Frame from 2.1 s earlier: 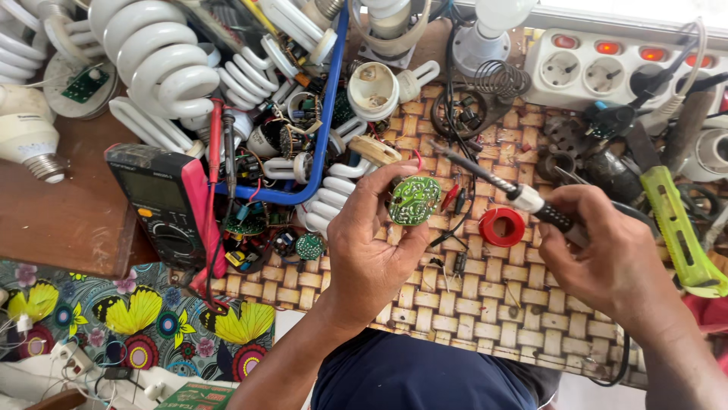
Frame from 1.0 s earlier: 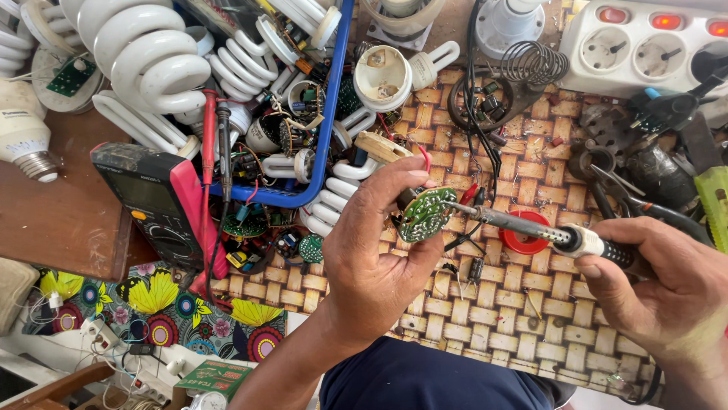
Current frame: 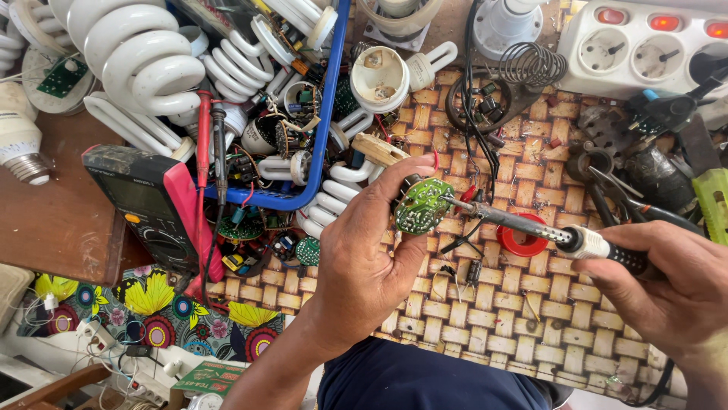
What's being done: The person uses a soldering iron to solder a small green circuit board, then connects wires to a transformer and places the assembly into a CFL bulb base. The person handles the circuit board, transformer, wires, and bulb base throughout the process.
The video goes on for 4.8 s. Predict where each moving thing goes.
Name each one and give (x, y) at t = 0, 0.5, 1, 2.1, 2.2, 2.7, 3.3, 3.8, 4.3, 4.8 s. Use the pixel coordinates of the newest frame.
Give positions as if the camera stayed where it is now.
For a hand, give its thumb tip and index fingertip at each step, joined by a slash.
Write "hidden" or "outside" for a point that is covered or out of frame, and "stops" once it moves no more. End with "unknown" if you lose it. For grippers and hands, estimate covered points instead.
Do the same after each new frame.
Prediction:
small round green circuit board: (423, 206) (424, 205) (424, 206) (426, 206) (426, 205) (427, 202) (442, 205) (448, 211) stops
soldering iron with black and white handle: (578, 241) (579, 244) (579, 246) (576, 245) (576, 246) (577, 243) (590, 243) (598, 245) stops
left hand: (423, 217)/(421, 170) (424, 217)/(426, 168) (423, 220)/(426, 166) (408, 219)/(429, 162) (407, 221)/(430, 163) (408, 219)/(430, 158) (443, 236)/(445, 158) (459, 251)/(452, 175) (461, 250)/(448, 175) (464, 247)/(440, 183)
right hand: (580, 271)/(600, 241) (580, 273)/(609, 241) (579, 273)/(606, 242) (579, 270)/(607, 240) (582, 270)/(606, 241) (583, 268)/(606, 239) (596, 268)/(612, 238) (607, 275)/(617, 244) (603, 275)/(618, 243) (609, 276)/(624, 244)

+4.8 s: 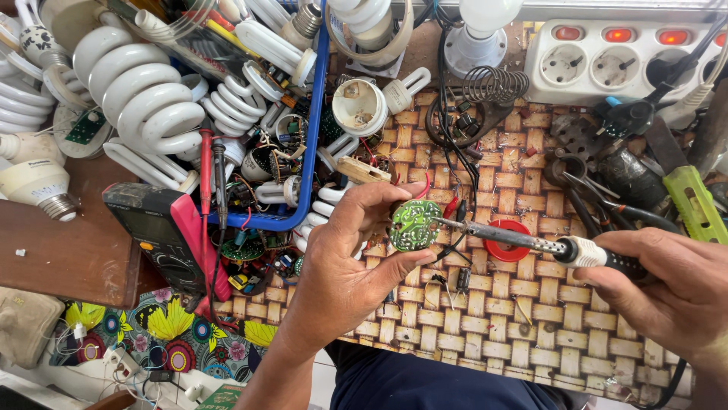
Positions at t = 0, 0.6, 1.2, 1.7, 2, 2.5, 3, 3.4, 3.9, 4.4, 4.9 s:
soldering iron with black and white handle: (577, 252) (571, 247) (568, 247) (569, 246) (569, 245) (567, 245) (563, 248) (563, 248) (572, 254) (550, 254) (552, 256)
right hand: (584, 277)/(598, 246) (569, 270)/(594, 238) (561, 268)/(591, 239) (562, 270)/(597, 232) (563, 268)/(594, 232) (562, 266)/(596, 235) (556, 269)/(585, 238) (556, 270)/(586, 239) (566, 279)/(584, 247) (548, 273)/(567, 248) (550, 276)/(567, 250)

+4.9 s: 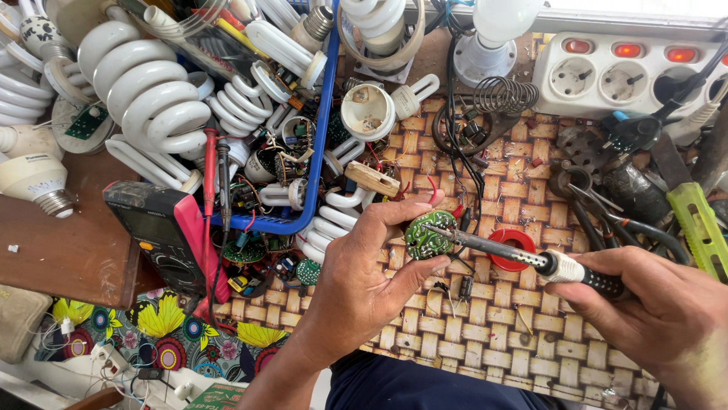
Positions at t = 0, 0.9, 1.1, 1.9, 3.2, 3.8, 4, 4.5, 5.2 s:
soldering iron with black and white handle: (557, 266) (567, 262) (565, 261) (570, 262) (562, 255) (559, 257) (559, 257) (580, 259) (562, 262)
right hand: (555, 287)/(573, 261) (566, 288)/(595, 265) (565, 284)/(589, 265) (568, 283)/(595, 261) (554, 276)/(591, 259) (553, 278)/(590, 256) (553, 279)/(587, 259) (573, 279)/(603, 257) (558, 283)/(586, 264)

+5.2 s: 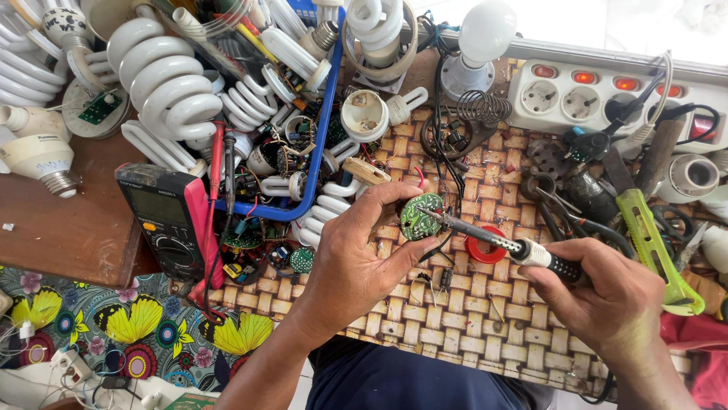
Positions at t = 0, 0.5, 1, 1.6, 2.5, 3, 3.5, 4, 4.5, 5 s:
small round green circuit board: (422, 218) (425, 217) (428, 209) (441, 242) (448, 214) (463, 189) (473, 168) (480, 170) (478, 173) (471, 173)
soldering iron with black and white handle: (530, 253) (531, 257) (529, 248) (503, 211) (508, 222) (521, 192) (535, 178) (524, 180) (524, 181) (523, 194)
left hand: (435, 244)/(417, 194) (435, 251)/(419, 190) (444, 243)/(426, 188) (455, 262)/(441, 223) (456, 233)/(449, 194) (463, 201)/(463, 167) (472, 178)/(470, 148) (475, 179)/(479, 150) (477, 179)/(477, 151) (468, 177)/(475, 152)
right hand: (526, 270)/(550, 255) (528, 279)/(551, 259) (530, 267)/(552, 251) (480, 230)/(496, 225) (476, 231)/(481, 219) (482, 216)/(486, 209) (496, 192)/(498, 192) (485, 196)/(487, 196) (482, 200)/(489, 197) (516, 214)/(509, 196)

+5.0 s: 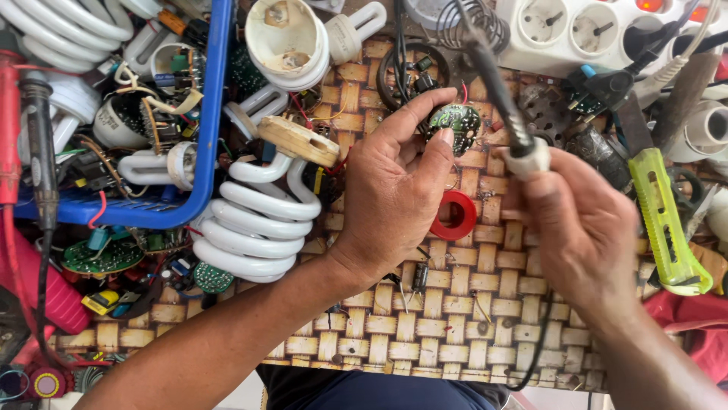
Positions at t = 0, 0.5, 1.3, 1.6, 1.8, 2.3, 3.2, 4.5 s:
small round green circuit board: (454, 128) (436, 117) (427, 113) (424, 113) (423, 112) (425, 112) (424, 109) (423, 105)
soldering iron with black and white handle: (527, 157) (578, 175) (578, 153) (579, 154) (576, 156) (568, 157) (560, 160) (554, 164)
left hand: (451, 134)/(459, 95) (430, 123)/(440, 82) (414, 120)/(425, 81) (412, 118)/(422, 81) (412, 120)/(423, 80) (415, 117)/(425, 82) (419, 117)/(425, 84) (420, 118)/(420, 74)
right hand: (521, 188)/(502, 161) (561, 185)/(598, 167) (562, 163)/(596, 151) (561, 167)/(599, 149) (559, 167)/(593, 151) (553, 166)/(585, 155) (547, 164)/(578, 156) (541, 169)/(575, 156)

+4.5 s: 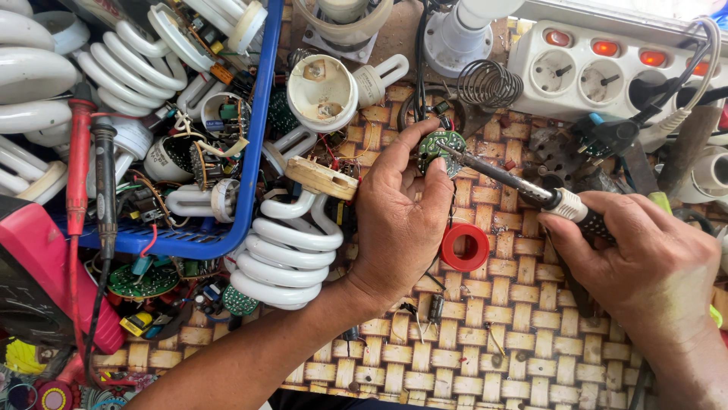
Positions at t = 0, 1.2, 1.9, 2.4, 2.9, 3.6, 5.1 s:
small round green circuit board: (441, 153) (455, 159) (456, 161) (450, 163) (438, 154) stops
soldering iron with black and white handle: (564, 205) (495, 172) (504, 162) (505, 171) (599, 173) stops
left hand: (438, 164)/(439, 125) (457, 172)/(455, 138) (456, 171)/(454, 137) (455, 170)/(448, 141) (443, 163)/(432, 136) stops
right hand: (551, 210)/(584, 199) (470, 194)/(486, 189) (469, 183)/(483, 186) (479, 192)/(492, 186) (572, 199)/(612, 175) (572, 199)/(621, 171) (570, 190)/(616, 172)

